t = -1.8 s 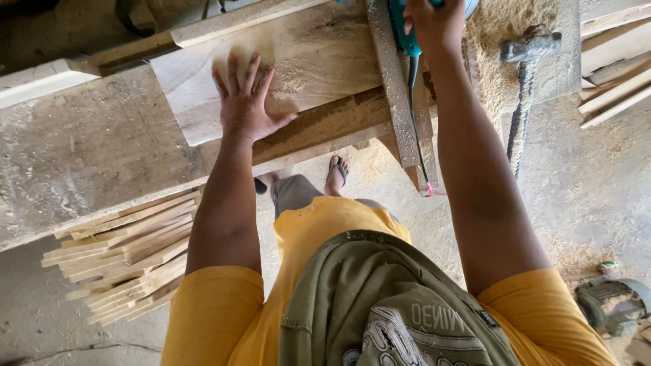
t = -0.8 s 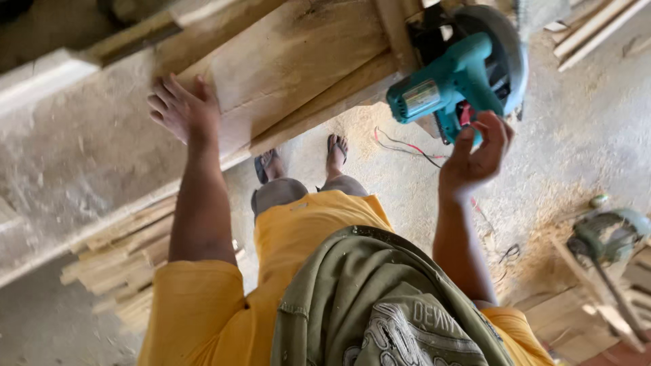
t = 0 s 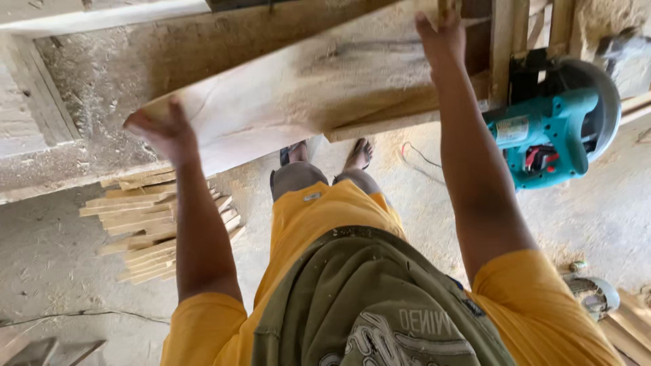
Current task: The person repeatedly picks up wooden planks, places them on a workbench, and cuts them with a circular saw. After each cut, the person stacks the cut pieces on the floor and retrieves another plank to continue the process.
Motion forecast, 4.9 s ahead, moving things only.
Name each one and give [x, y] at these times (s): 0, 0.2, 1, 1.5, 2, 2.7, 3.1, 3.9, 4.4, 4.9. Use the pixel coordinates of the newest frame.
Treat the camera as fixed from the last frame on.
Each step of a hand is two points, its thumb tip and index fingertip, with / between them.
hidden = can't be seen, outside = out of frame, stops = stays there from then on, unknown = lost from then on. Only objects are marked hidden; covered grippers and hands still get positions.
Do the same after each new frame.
light brown plank with a knot: [300, 86] [314, 106] [474, 248] [536, 239] outside outside outside hidden hidden hidden
left hand: [170, 95]/[137, 105] [137, 140]/[110, 132] [405, 137]/[399, 136] [636, 177]/[637, 152] outside [478, 205]/[467, 202] [513, 203]/[499, 197] [401, 274]/[393, 270] [313, 242]/[310, 239] [90, 120]/[65, 136]
right hand: [416, 12]/[432, 10] [440, 59]/[443, 57] [545, 291]/[535, 286] [512, 311]/[496, 283] [622, 234]/[607, 222] outside outside [474, 222]/[453, 213] [356, 179]/[342, 174] [379, 84]/[371, 79]

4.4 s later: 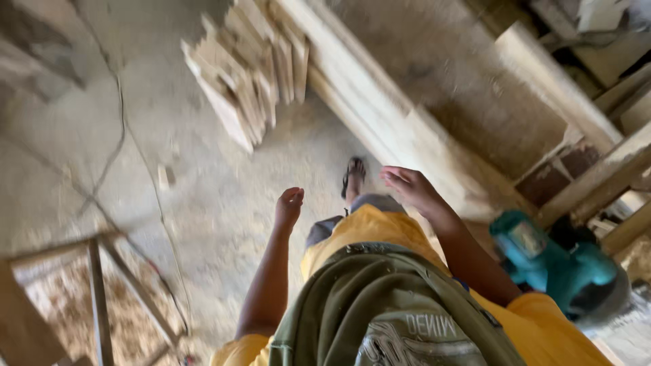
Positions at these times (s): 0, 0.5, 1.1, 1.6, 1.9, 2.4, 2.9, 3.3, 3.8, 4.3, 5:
pale plank with a dark center streak: hidden outside outside outside [198, 8] [276, 30] [433, 81] [475, 126] [490, 134] stops
left hand: [305, 185]/[302, 186] outside outside [233, 18]/[246, 18] [145, 109]/[166, 119] [141, 55]/[150, 73] outside [423, 46]/[420, 45] [433, 72]/[437, 60] [437, 73]/[442, 57] [454, 88]/[467, 64]
right hand: [388, 176]/[381, 170] [471, 148]/[466, 146] [432, 120]/[428, 126] outside outside/[246, 2] [309, 31]/[294, 37] [463, 149]/[454, 148] [477, 171]/[476, 173] [483, 192]/[480, 192] [490, 186]/[487, 185] [500, 238]/[524, 243]

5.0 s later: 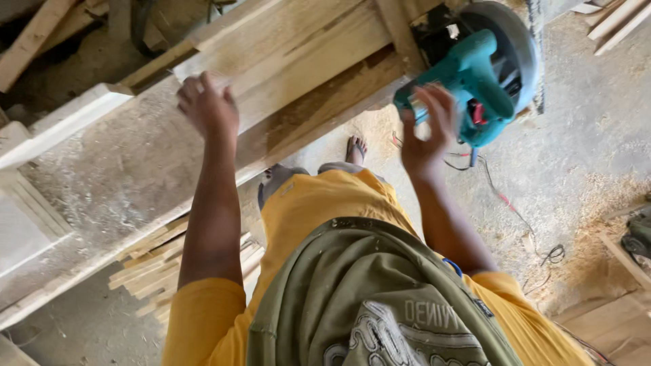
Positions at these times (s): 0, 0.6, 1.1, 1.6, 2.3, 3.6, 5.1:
teal circular saw: [478, 76] [451, 68] [437, 20] outside outside [465, 78] [465, 78]
pale plank with a dark center streak: [290, 56] [274, 60] [274, 67] [276, 67] [276, 74] [252, 115] [577, 253]
left hand: [236, 88]/[209, 70] [308, 102]/[277, 59] [312, 109]/[284, 60] [315, 110]/[287, 62] [312, 104]/[284, 61] [157, 157]/[127, 165] [587, 125]/[581, 113]
right hand: [409, 108]/[421, 91] [447, 106]/[455, 109] [436, 58]/[442, 62] [421, 7]/[425, 21] outside [329, 69]/[351, 36] [563, 274]/[559, 277]

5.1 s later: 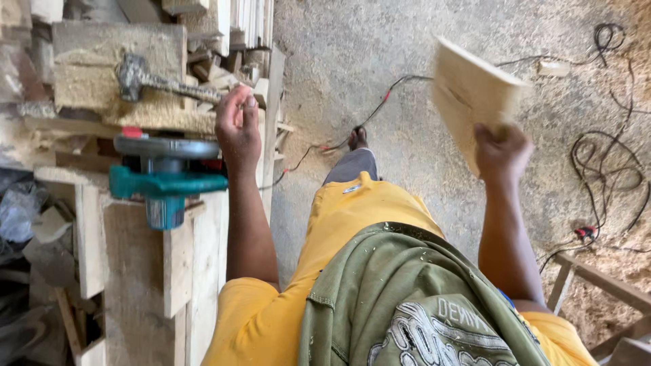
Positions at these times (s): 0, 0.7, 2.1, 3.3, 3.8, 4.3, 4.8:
pale plank with a dark center streak: [476, 102] outside hidden hidden hidden hidden hidden
left hand: [250, 100]/[248, 90] outside [380, 158]/[390, 157] outside outside outside outside
right hand: [484, 134]/[493, 135] outside [276, 33]/[279, 38] [200, 287]/[200, 286] [204, 285]/[204, 271] [192, 325]/[186, 311] outside

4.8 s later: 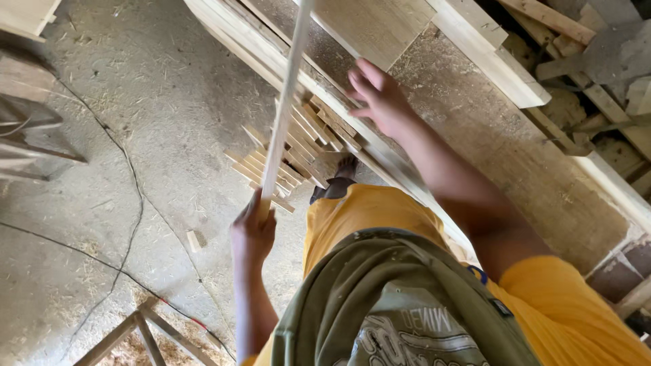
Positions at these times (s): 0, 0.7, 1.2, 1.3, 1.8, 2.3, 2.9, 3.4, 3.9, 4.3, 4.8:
teal circular saw: outside outside outside outside outside outside outside outside outside outside [614, 363]
reddish-brown plank with a dark crack: [288, 97] [432, 143] [512, 190] [519, 196] [538, 213] [549, 222] [563, 218] [562, 221] [544, 208] [556, 212] [544, 209]
left hand: [270, 211]/[258, 189] [304, 158]/[293, 160] [445, 117]/[431, 113] [456, 123]/[441, 120] [483, 167]/[475, 163] [487, 168]/[469, 167] [510, 165]/[490, 165] [507, 163]/[488, 159] [501, 159]/[492, 147] [521, 236]/[557, 211] [511, 236]/[547, 208]
right hand: [354, 71]/[357, 57] [446, 171]/[444, 160] [535, 246]/[531, 230] [545, 248]/[542, 233] [539, 256]/[542, 258] [548, 263]/[543, 262] [558, 261]/[549, 264] [564, 256]/[556, 269] [562, 253]/[557, 266] outside outside

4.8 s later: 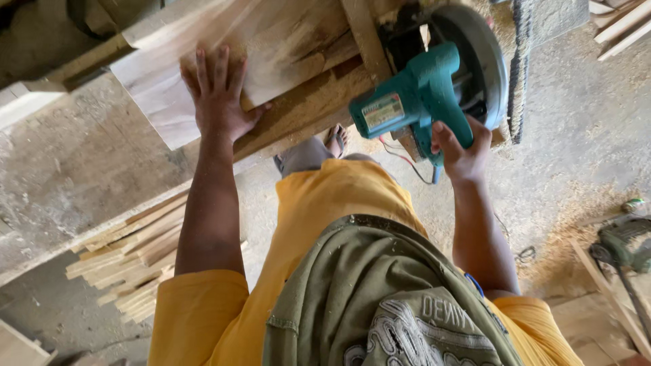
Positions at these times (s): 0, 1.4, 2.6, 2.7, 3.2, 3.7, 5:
teal circular saw: [432, 86] outside [414, 23] [412, 34] [440, 99] stops
reddish-brown plank with a dark crack: [244, 61] [237, 61] [246, 77] [239, 68] [266, 57] [218, 105] [406, 220]
left hand: [270, 111]/[245, 56] [275, 115]/[250, 63] [271, 108]/[243, 56] [273, 108]/[244, 56] [186, 51]/[143, 40] [129, 138]/[107, 136] [228, 116]/[217, 72]
right hand: [437, 125]/[436, 133] [412, 13]/[413, 39] [402, 17]/[404, 17] [415, 60]/[418, 56] [477, 144]/[505, 124] [294, 69]/[309, 39] [484, 303]/[489, 277]

